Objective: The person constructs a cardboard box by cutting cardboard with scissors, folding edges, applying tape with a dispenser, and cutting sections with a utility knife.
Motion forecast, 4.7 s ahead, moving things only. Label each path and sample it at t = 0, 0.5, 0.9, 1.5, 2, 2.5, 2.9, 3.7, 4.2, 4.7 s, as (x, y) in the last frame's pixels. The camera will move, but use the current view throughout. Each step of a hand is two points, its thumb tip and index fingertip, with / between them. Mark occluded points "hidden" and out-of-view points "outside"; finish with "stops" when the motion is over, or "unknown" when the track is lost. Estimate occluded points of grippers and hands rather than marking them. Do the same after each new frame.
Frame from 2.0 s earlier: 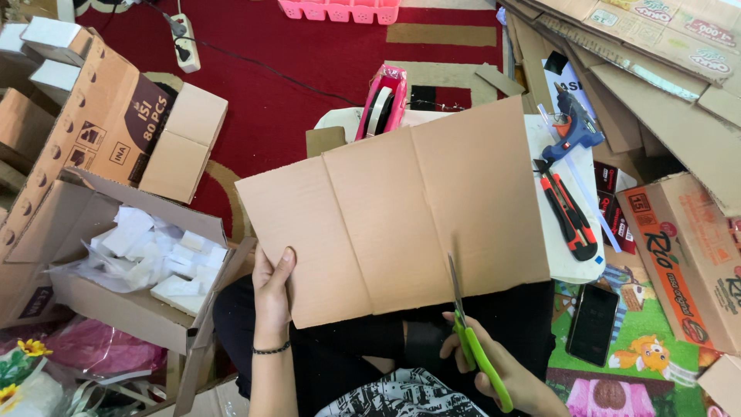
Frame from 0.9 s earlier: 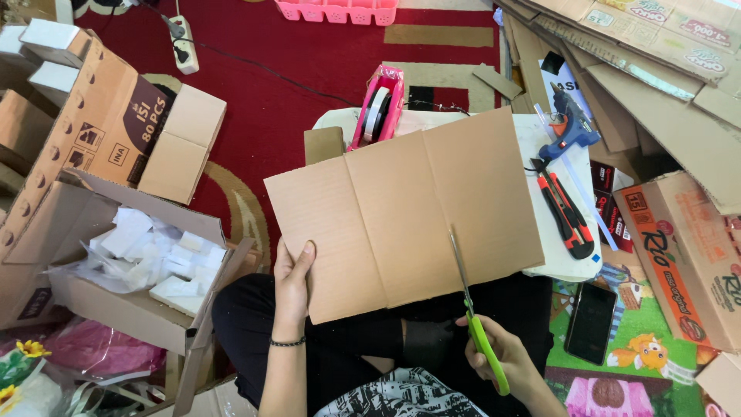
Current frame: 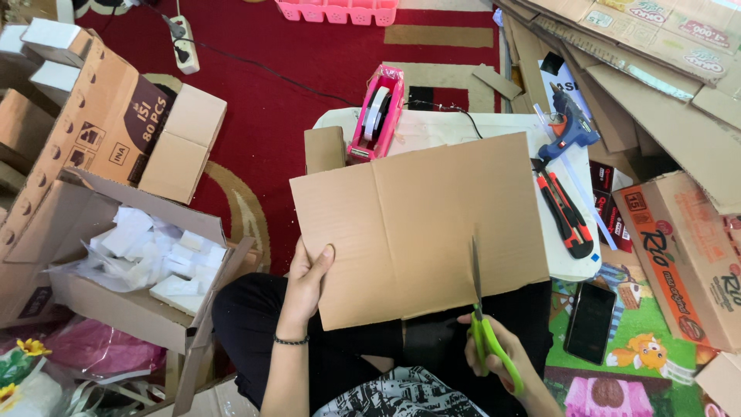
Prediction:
creased brown cardboard sheet: (419, 232) (421, 251) (475, 202) (470, 172) (467, 201) (427, 205) (409, 217) (416, 216) (396, 217) (397, 215)
green-handled scissors: (479, 315) (478, 324) (522, 286) (518, 261) (447, 317) (450, 303) (452, 306) (454, 315) (446, 307) (443, 301)
left hand: (328, 251)/(324, 225) (335, 270)/(326, 245) (379, 272)/(367, 239) (372, 269)/(375, 260) (379, 246)/(378, 234) (390, 262)/(389, 242) (382, 273)/(379, 251) (383, 273)/(381, 252) (374, 275)/(371, 255) (371, 274)/(361, 252)
right hand: (492, 358)/(460, 320) (478, 363)/(465, 339) (515, 322)/(501, 296) (513, 291)/(496, 273) (426, 333)/(422, 321) (447, 352)/(427, 314) (430, 344)/(438, 331) (481, 370)/(428, 331) (427, 345)/(437, 336) (428, 340)/(434, 328)

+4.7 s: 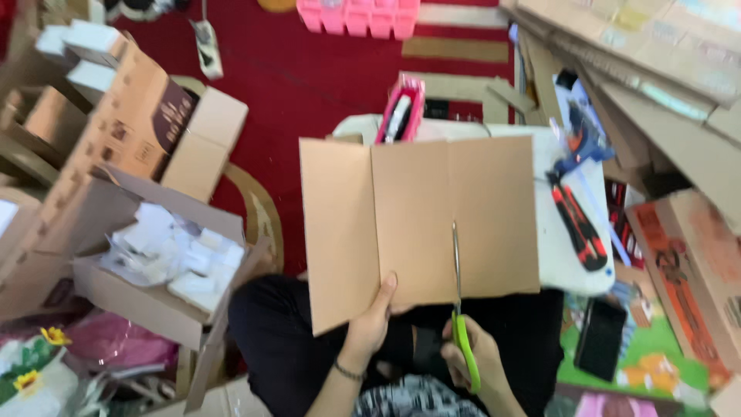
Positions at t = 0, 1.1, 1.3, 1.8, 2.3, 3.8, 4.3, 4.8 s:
creased brown cardboard sheet: (417, 226) (423, 236) (421, 244) (437, 240) (438, 240) (427, 234) (428, 245) (434, 256)
green-handled scissors: (459, 313) (458, 309) (464, 314) (480, 311) (472, 311) (475, 321) (477, 313) (482, 318)
left hand: (391, 282)/(380, 260) (396, 285)/(370, 271) (394, 291)/(381, 273) (417, 288)/(392, 267) (417, 287)/(411, 268) (397, 283)/(384, 265) (404, 294)/(391, 270) (414, 312)/(382, 289)
right hand: (442, 351)/(448, 340) (442, 341)/(443, 329) (489, 346)/(436, 330) (472, 340)/(453, 326) (446, 331)/(456, 330) (509, 358)/(451, 350) (498, 336)/(472, 366) (457, 341)/(467, 352)

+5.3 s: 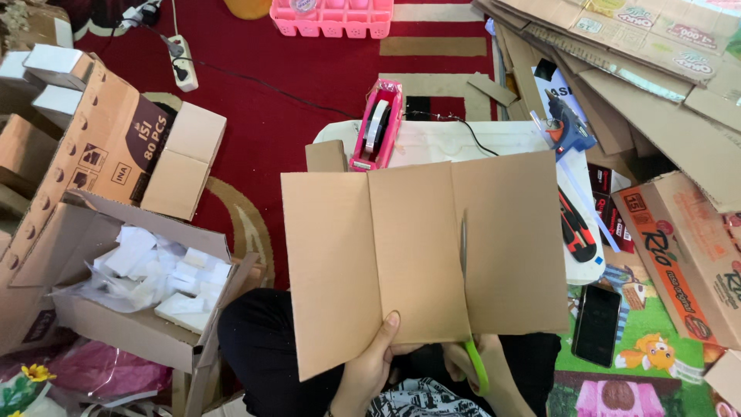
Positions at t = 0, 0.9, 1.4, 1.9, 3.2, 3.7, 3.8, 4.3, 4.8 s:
creased brown cardboard sheet: (419, 257) (422, 261) (409, 249) (386, 236) (447, 267) (405, 263) (405, 264) (403, 266) (408, 282)
green-handled scissors: (469, 330) (466, 331) (480, 350) (495, 370) (471, 323) (465, 310) (466, 311) (460, 310) (462, 317)
left hand: (397, 317)/(391, 291) (393, 317)/(381, 289) (383, 304)/(370, 281) (373, 302)/(341, 279) (412, 328)/(391, 282) (391, 320)/(381, 295) (393, 322)/(393, 302) (385, 321)/(391, 303) (393, 337)/(373, 316)

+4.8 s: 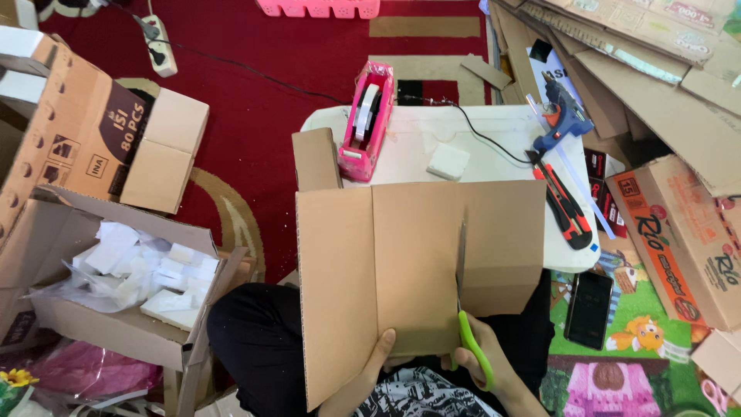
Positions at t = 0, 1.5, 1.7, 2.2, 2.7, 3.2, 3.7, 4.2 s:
creased brown cardboard sheet: (405, 276) (395, 294) (392, 296) (394, 304) (389, 305) (385, 310) stops
green-handled scissors: (461, 310) (454, 314) (454, 314) (452, 315) (449, 313) (443, 310) (442, 310) (439, 304)
left hand: (391, 333)/(369, 311) (391, 350)/(374, 330) (392, 350)/(377, 329) (390, 359)/(368, 333) (390, 357)/(364, 334) (385, 364)/(367, 339) (385, 365)/(370, 343) (384, 370)/(360, 349)
right hand: (459, 353)/(434, 326) (456, 350)/(431, 337) (447, 347)/(434, 336) (452, 355)/(431, 331) (434, 341)/(442, 344) (436, 344)/(424, 328) (431, 345)/(436, 340) (427, 335)/(438, 340)

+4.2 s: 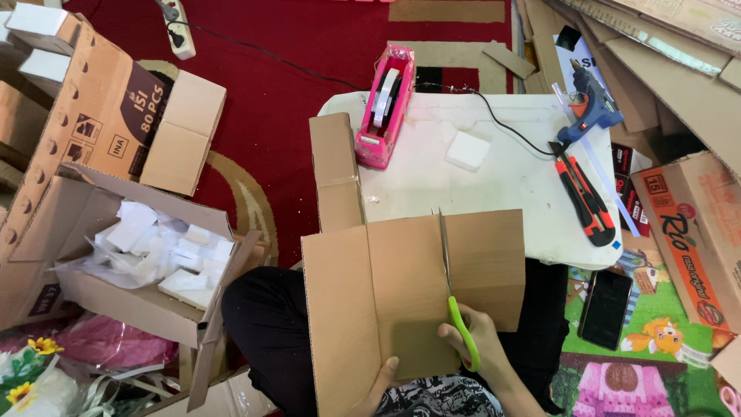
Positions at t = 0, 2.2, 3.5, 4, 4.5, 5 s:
creased brown cardboard sheet: (394, 306) (360, 311) (325, 312) (338, 273) (335, 258) (269, 255)
green-handled scissors: (452, 298) (421, 270) (445, 253) (568, 231) (577, 241) (577, 241)
cardboard offcut strip: hidden hidden (430, 252) (430, 252) (454, 286) (416, 279)
left hand: (393, 361)/(369, 338) (373, 362)/(372, 345) (345, 367)/(326, 354) (315, 315)/(297, 282) (302, 297)/(281, 258) (231, 312)/(246, 329)
right hand: (439, 328)/(449, 333) (407, 295)/(412, 293) (427, 280)/(427, 275) (570, 266)/(601, 234) (466, 256)/(472, 252) (430, 296)/(426, 287)

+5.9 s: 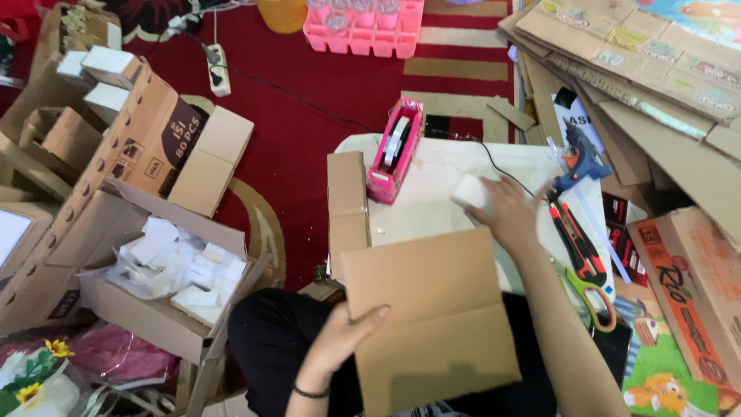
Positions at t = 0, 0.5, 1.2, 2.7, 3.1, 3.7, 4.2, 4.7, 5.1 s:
creased brown cardboard sheet: (428, 319) (477, 300) (462, 299) stops
small white foam block: (471, 192) (477, 234) (404, 241) stops
narrow taped cardboard box: (348, 212) (348, 212) (348, 212) (348, 212) (351, 297) (381, 315) (346, 256) (341, 221) (330, 218)
left hand: (384, 312)/(390, 299) (439, 270)/(433, 279) (417, 316)/(418, 318) (365, 291)/(309, 256) (378, 363)/(320, 327) (406, 389)/(353, 335) (355, 323)/(320, 286) (344, 285)/(316, 247) (373, 274)/(343, 234)
right hand: (466, 207)/(482, 180) (487, 247)/(484, 225) (415, 240)/(408, 233) (410, 243)/(415, 241) (411, 237)/(413, 237) (411, 237)/(412, 239) (413, 237)/(419, 240) (416, 243)/(415, 235) (410, 245)/(410, 233)

